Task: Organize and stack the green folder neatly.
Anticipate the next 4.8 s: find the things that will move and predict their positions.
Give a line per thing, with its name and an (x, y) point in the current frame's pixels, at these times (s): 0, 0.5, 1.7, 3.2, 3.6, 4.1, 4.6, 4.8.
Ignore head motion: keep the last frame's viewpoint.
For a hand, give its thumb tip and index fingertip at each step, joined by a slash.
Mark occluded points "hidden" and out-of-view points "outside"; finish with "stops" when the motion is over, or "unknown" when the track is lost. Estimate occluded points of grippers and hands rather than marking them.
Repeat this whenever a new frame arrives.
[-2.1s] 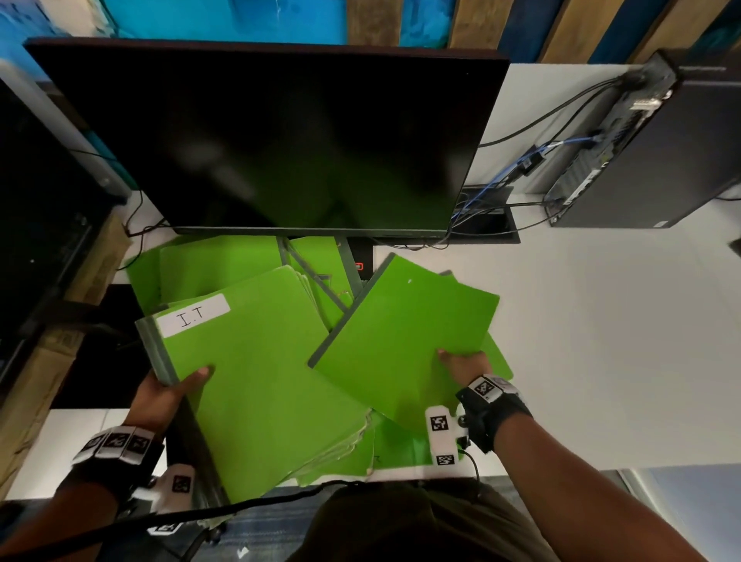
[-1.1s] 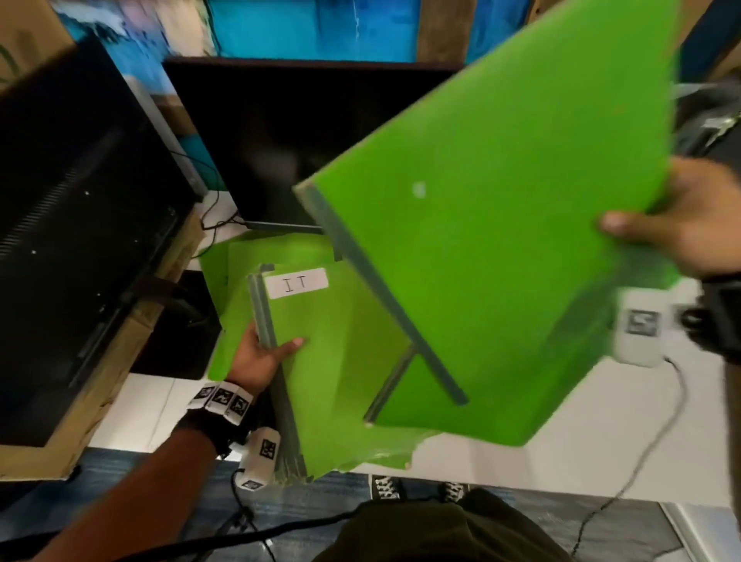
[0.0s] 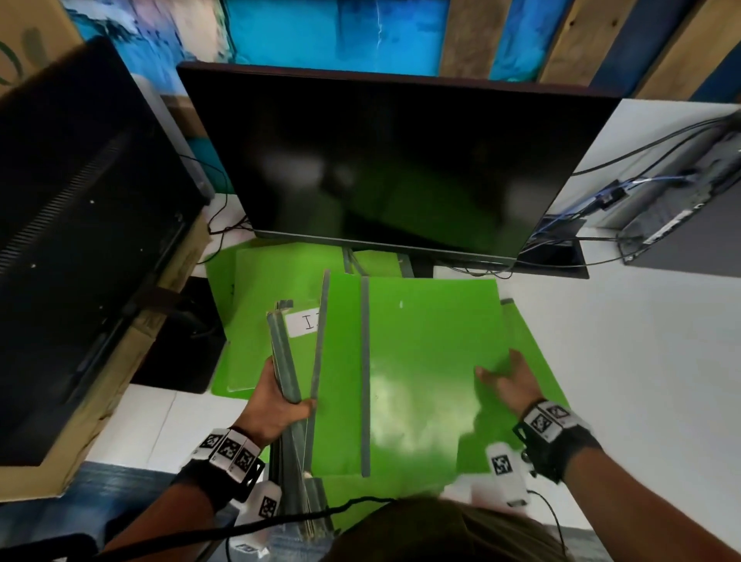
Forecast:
stack of green folders with I.T label: (318, 411) (368, 410) (383, 412) (385, 400) (393, 393) (402, 409) (449, 404) (482, 390)
green folder with small white spot: (431, 377) (360, 395) (369, 395) hidden hidden hidden hidden hidden
plain green folder with grey spine: (342, 377) (335, 296) (339, 299) hidden hidden hidden hidden hidden
green folder labelled SECURITY: (527, 353) (527, 353) (496, 369) (398, 393) (392, 392) (391, 400) (434, 389) (469, 381)
left hand: (318, 407)/(293, 359) (331, 389)/(309, 352) (332, 387)/(305, 359) (334, 392)/(309, 353) (332, 380)/(319, 344) (352, 384)/(323, 346) (383, 370)/(358, 331) (411, 352)/(399, 328)
right hand: (474, 374)/(498, 352) (409, 377)/(430, 341) (512, 373)/(558, 373) (420, 314)/(451, 283) (434, 368)/(439, 362) (434, 371)/(446, 356) (482, 371)/(473, 354) (510, 373)/(508, 364)

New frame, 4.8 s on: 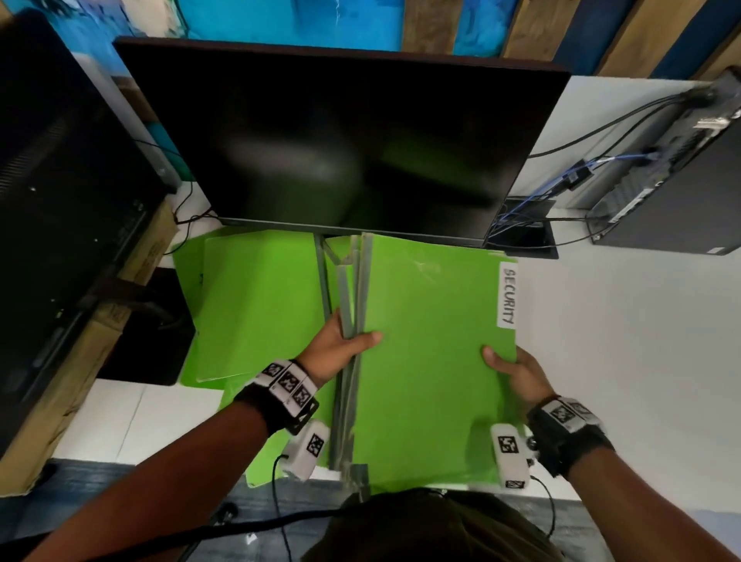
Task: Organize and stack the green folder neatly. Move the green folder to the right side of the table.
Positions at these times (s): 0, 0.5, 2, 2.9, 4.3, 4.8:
stack of green folders with I.T label: (426, 365) (495, 376) (489, 378) stops
green folder labelled SECURITY: (434, 362) (503, 372) (521, 414) hidden hidden hidden
plain green folder with grey spine: (261, 304) (272, 298) (511, 298) (523, 387) (516, 382) (516, 382)
green folder with torn patch: (278, 435) (278, 435) (278, 435) (278, 435) (341, 397) (367, 379)
left hand: (378, 335)/(367, 311) (276, 350)/(303, 312) (457, 234)/(439, 218) (471, 334)/(451, 295) (344, 369)/(360, 324) (342, 340)/(355, 309)
right hand: (476, 351)/(476, 343) (547, 361)/(550, 364) (564, 365)/(584, 358) (582, 361)/(587, 353) (572, 359)/(577, 357) (571, 358)/(575, 357)

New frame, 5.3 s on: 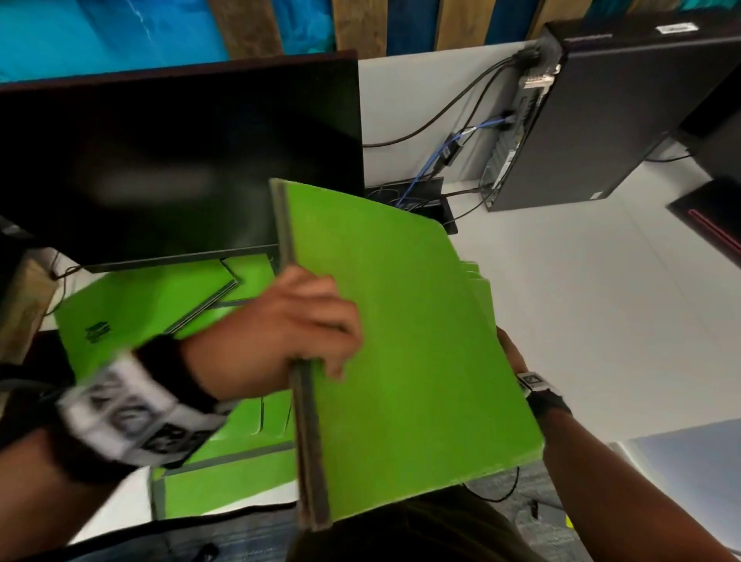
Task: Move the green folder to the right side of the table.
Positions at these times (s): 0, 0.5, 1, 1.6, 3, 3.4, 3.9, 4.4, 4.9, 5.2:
green folder with torn patch: (399, 348) (417, 357) (418, 362) (408, 359) stops
green folder with black scribble: (139, 307) (139, 307) (139, 307) (148, 312) (185, 392) (207, 375) (202, 392) (224, 365) (227, 352) (215, 358)
green folder with grey spine: (255, 276) (255, 276) (255, 276) (255, 276) (255, 276) (255, 276) (255, 276) (255, 276) (250, 255) (223, 258)
left hand: (362, 352)/(340, 376) (325, 361)/(353, 369) (362, 366)/(352, 326) (220, 342)/(199, 313) (151, 354)/(154, 314) (229, 338)/(261, 306) (235, 367)/(252, 320) (250, 357)/(285, 320) (265, 339)/(309, 311) (245, 347)/(287, 323)
right hand: (475, 322)/(480, 331) (490, 326)/(486, 329) (476, 327)/(487, 329) (467, 326)/(482, 324) (459, 322)/(475, 318) stops

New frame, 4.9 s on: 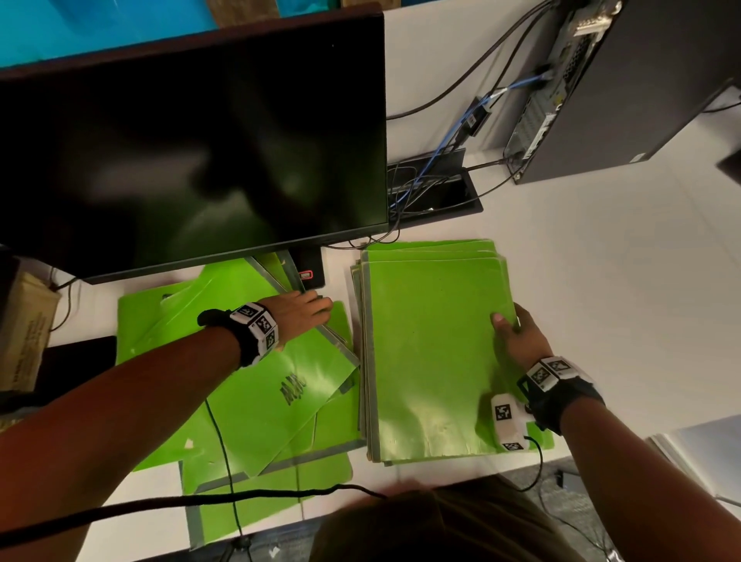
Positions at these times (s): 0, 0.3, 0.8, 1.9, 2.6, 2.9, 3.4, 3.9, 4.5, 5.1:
green folder with black scribble: (249, 369) (237, 376) (293, 395) (436, 379) (453, 367) stops
green folder with grey spine: (269, 272) (239, 285) hidden hidden hidden hidden hidden hidden hidden hidden
green folder with chipped edge: (218, 415) (218, 415) (218, 415) (218, 415) (251, 389) (242, 392) (196, 404) (237, 433) (229, 438) (259, 440)
green folder with small white label: (139, 324) (139, 324) (139, 324) (139, 324) (139, 324) (139, 324) (139, 324) (139, 324) (139, 324) (141, 369)
left hand: (286, 344)/(329, 311) (266, 356)/(308, 326) (268, 366)/(306, 310) (397, 343)/(346, 292) (278, 339)/(281, 295) (270, 338)/(265, 290) (186, 323)/(159, 305) (181, 445)/(197, 470) (163, 381)/(155, 383) (238, 315)/(203, 302)
right hand: (495, 313)/(509, 305) (495, 314)/(508, 304) (496, 314)/(508, 306) (502, 314)/(522, 295) (495, 316)/(517, 287) stops

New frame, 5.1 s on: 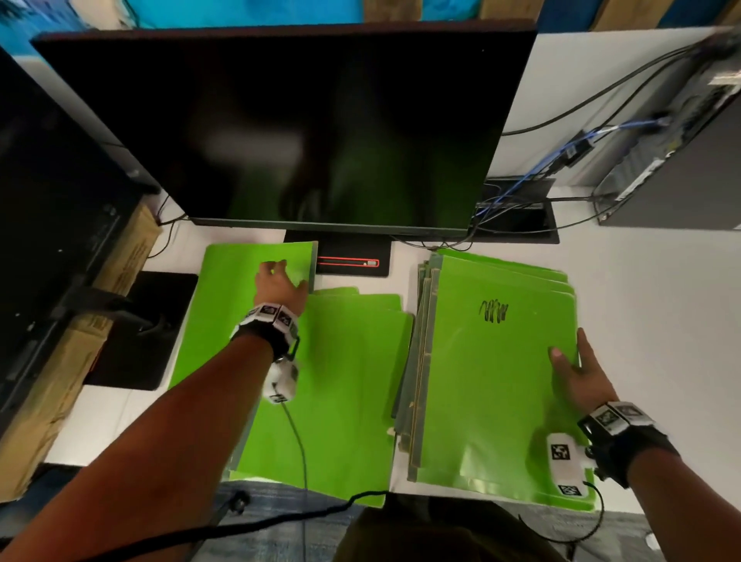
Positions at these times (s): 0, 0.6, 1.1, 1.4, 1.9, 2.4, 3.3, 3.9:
green folder with chipped edge: (324, 394) (324, 394) (324, 394) (324, 394) (324, 394) (324, 394) (324, 394) (273, 391)
green folder with small white label: (237, 295) (234, 274) (268, 277) (260, 277) (251, 274) (288, 260) (327, 365) (332, 367)
left hand: (306, 282)/(279, 263) (297, 265)/(300, 245) (333, 276)/(351, 242) (334, 264)/(346, 247) (332, 261)/(336, 246) (267, 267)/(264, 262) (297, 295)/(267, 265) (294, 359)/(256, 351)
right hand: (553, 347)/(580, 328) (551, 346)/(579, 327) (552, 346)/(578, 329) (552, 346)/(576, 326) (554, 344)/(577, 324) (551, 343)/(575, 323) (551, 343)/(575, 325) (550, 316)/(571, 335)

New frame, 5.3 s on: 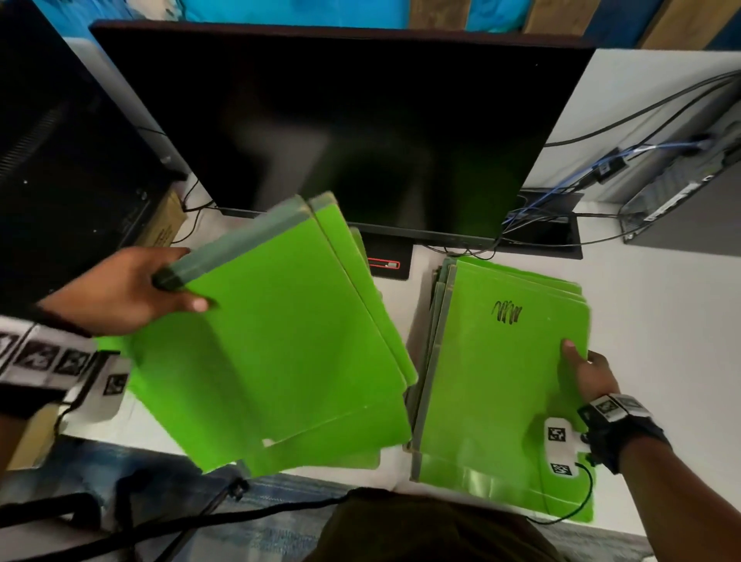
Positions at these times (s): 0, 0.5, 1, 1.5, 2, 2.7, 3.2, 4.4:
stack of green folders with I.T label: (504, 380) (501, 389) (495, 386) (492, 386) (492, 383) (483, 381) (479, 383) (489, 391)
green folder with black scribble: (507, 388) (507, 395) (498, 394) (496, 394) (498, 391) (486, 387) (482, 386) hidden
green folder with chipped edge: (261, 336) (304, 337) (337, 374) (338, 372) (313, 370) (321, 368) (303, 263) (494, 392)
plain green folder with grey spine: (342, 435) (380, 401) hidden hidden hidden hidden hidden hidden
plain green folder with grey spine: (342, 460) (342, 460) (258, 315) (262, 313) (240, 314) (252, 301) (219, 120) hidden
left hand: (213, 305)/(199, 281) (239, 328)/(240, 325) (285, 356)/(267, 359) (295, 353)/(268, 352) (269, 353)/(239, 363) (283, 351)/(268, 351) (213, 257)/(202, 245) (459, 331)/(424, 314)
right hand: (561, 338)/(577, 356) (575, 340)/(567, 362) (574, 344)/(563, 356) (571, 339)/(563, 364) (568, 341)/(562, 363) (557, 333)/(552, 357) (556, 340)/(557, 353) (543, 375)/(562, 358)

